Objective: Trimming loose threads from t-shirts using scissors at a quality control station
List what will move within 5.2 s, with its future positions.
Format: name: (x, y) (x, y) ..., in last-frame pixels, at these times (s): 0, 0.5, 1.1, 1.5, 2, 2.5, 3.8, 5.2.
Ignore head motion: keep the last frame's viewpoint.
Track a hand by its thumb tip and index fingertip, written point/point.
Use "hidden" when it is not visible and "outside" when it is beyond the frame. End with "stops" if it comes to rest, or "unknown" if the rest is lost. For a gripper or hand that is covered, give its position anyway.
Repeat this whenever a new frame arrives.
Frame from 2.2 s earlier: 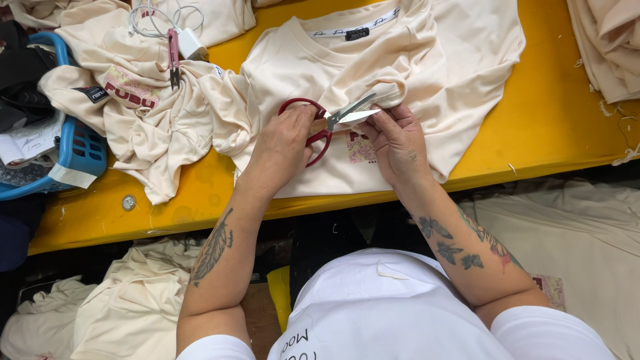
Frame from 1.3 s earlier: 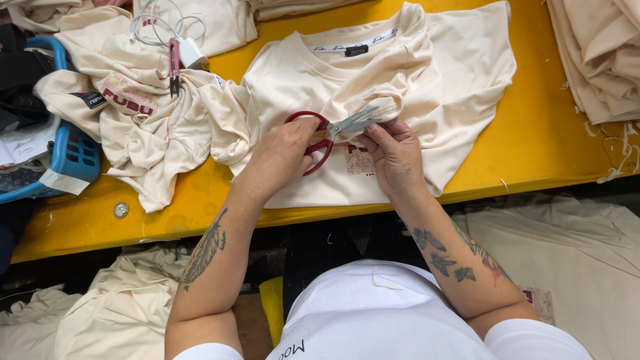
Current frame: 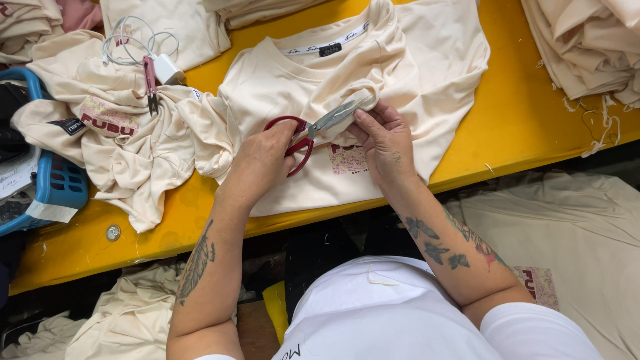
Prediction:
red-handled scissors: (311, 131) (319, 130) (280, 133) (307, 143) (191, 130) (147, 162) (164, 153) (149, 161)
pink thread snips: (151, 83) (151, 83) (151, 83) (151, 83) (151, 83) (151, 83) (151, 83) outside
cream FUBU t-shirt: (355, 108) (356, 109) (355, 110) (355, 107) (352, 110) (335, 122) (328, 118) (334, 116)
left hand: (287, 158)/(297, 130) (292, 157)/(304, 127) (264, 164)/(263, 127) (284, 158)/(289, 134) (203, 157)/(183, 144) (258, 154)/(248, 143) (161, 172)/(144, 170) outside
right hand: (355, 111)/(362, 99) (351, 115)/(356, 101) (358, 114)/(360, 99) (358, 120)/(361, 106) (339, 125)/(344, 97) (337, 80)/(322, 38) (317, 112)/(317, 111) (308, 131)/(308, 113)

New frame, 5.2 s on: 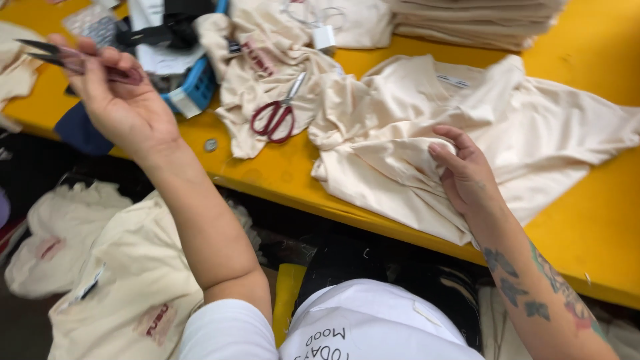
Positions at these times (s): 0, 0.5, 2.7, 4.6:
pink thread snips: (82, 62) (189, 72) (236, 110) (236, 110)
cream FUBU t-shirt: (460, 145) (435, 136) hidden (400, 113)
left hand: (105, 56)/(76, 43) (204, 80)/(204, 48) (302, 143)/(308, 128) (317, 91)/(353, 68)
right hand: (430, 146)/(436, 131) (386, 106)/(393, 91) unknown

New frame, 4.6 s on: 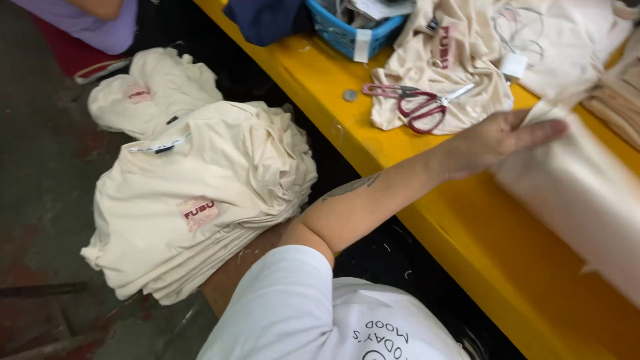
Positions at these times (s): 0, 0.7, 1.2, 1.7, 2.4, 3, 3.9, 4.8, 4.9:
cream FUBU t-shirt: (575, 190) (436, 168) (330, 151) stops

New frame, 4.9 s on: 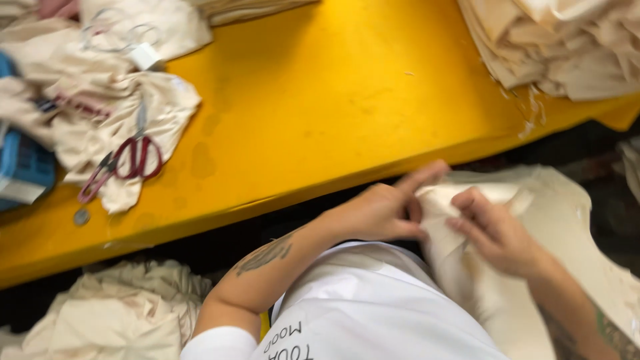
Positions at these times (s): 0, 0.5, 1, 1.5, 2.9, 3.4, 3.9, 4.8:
cream FUBU t-shirt: (485, 265) (249, 213) (289, 65) (298, 41) (290, 40) (266, 22) (262, 31) (217, 55)
left hand: (418, 232)/(431, 181) (4, 214)/(12, 199) (114, 10)/(119, 23) (245, 130)/(251, 126) (161, 143)/(161, 137) (159, 137)/(149, 125) (179, 160)/(179, 145) (224, 149)/(224, 144)
right hand: (462, 214)/(463, 209) (414, 272)/(381, 244) unknown

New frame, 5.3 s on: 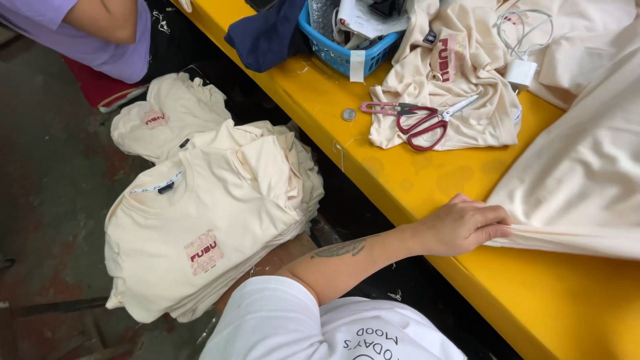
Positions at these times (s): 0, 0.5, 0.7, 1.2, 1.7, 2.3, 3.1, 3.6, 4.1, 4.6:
red-handled scissors: (440, 117) (440, 117) (440, 117) (440, 117) (440, 117) (472, 101) (476, 66) (497, 193) (464, 182) (454, 189)
cream FUBU t-shirt: (580, 175) (590, 164) (593, 164) (617, 159) outside outside (615, 168) (627, 168) outside outside
left hand: (506, 231)/(508, 229) (499, 215)/(502, 211) (511, 217)/(515, 203) (492, 199)/(504, 186) (451, 111)/(450, 93) (453, 126)/(450, 115) (502, 89)/(499, 74) (491, 217)/(494, 194) (453, 201)/(464, 182) (434, 197)/(458, 179)

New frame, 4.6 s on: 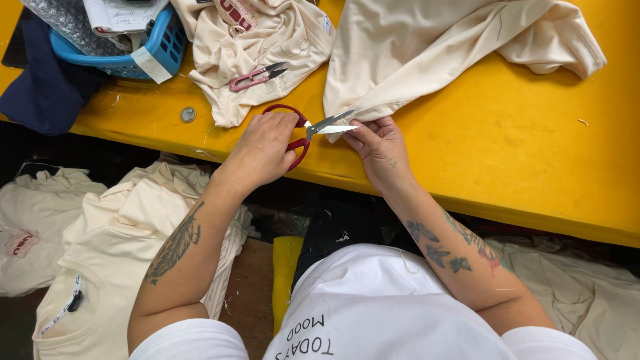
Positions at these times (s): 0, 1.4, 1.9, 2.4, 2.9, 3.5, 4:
red-handled scissors: (309, 131) (329, 102) (319, 117) (313, 126) (314, 129) (310, 126) (319, 122)
left hand: (293, 151)/(300, 122) (328, 123)/(324, 103) (303, 139)/(311, 109) (294, 146)/(304, 113) (295, 147)/(304, 114) (291, 142)/(299, 119) (300, 140)/(308, 110)
right hand: (350, 123)/(360, 110) (342, 123)/(354, 108) (347, 120)/(357, 106) (347, 122)/(355, 108) (345, 123)/(352, 111) (349, 118)/(356, 108) (359, 112)/(367, 101)

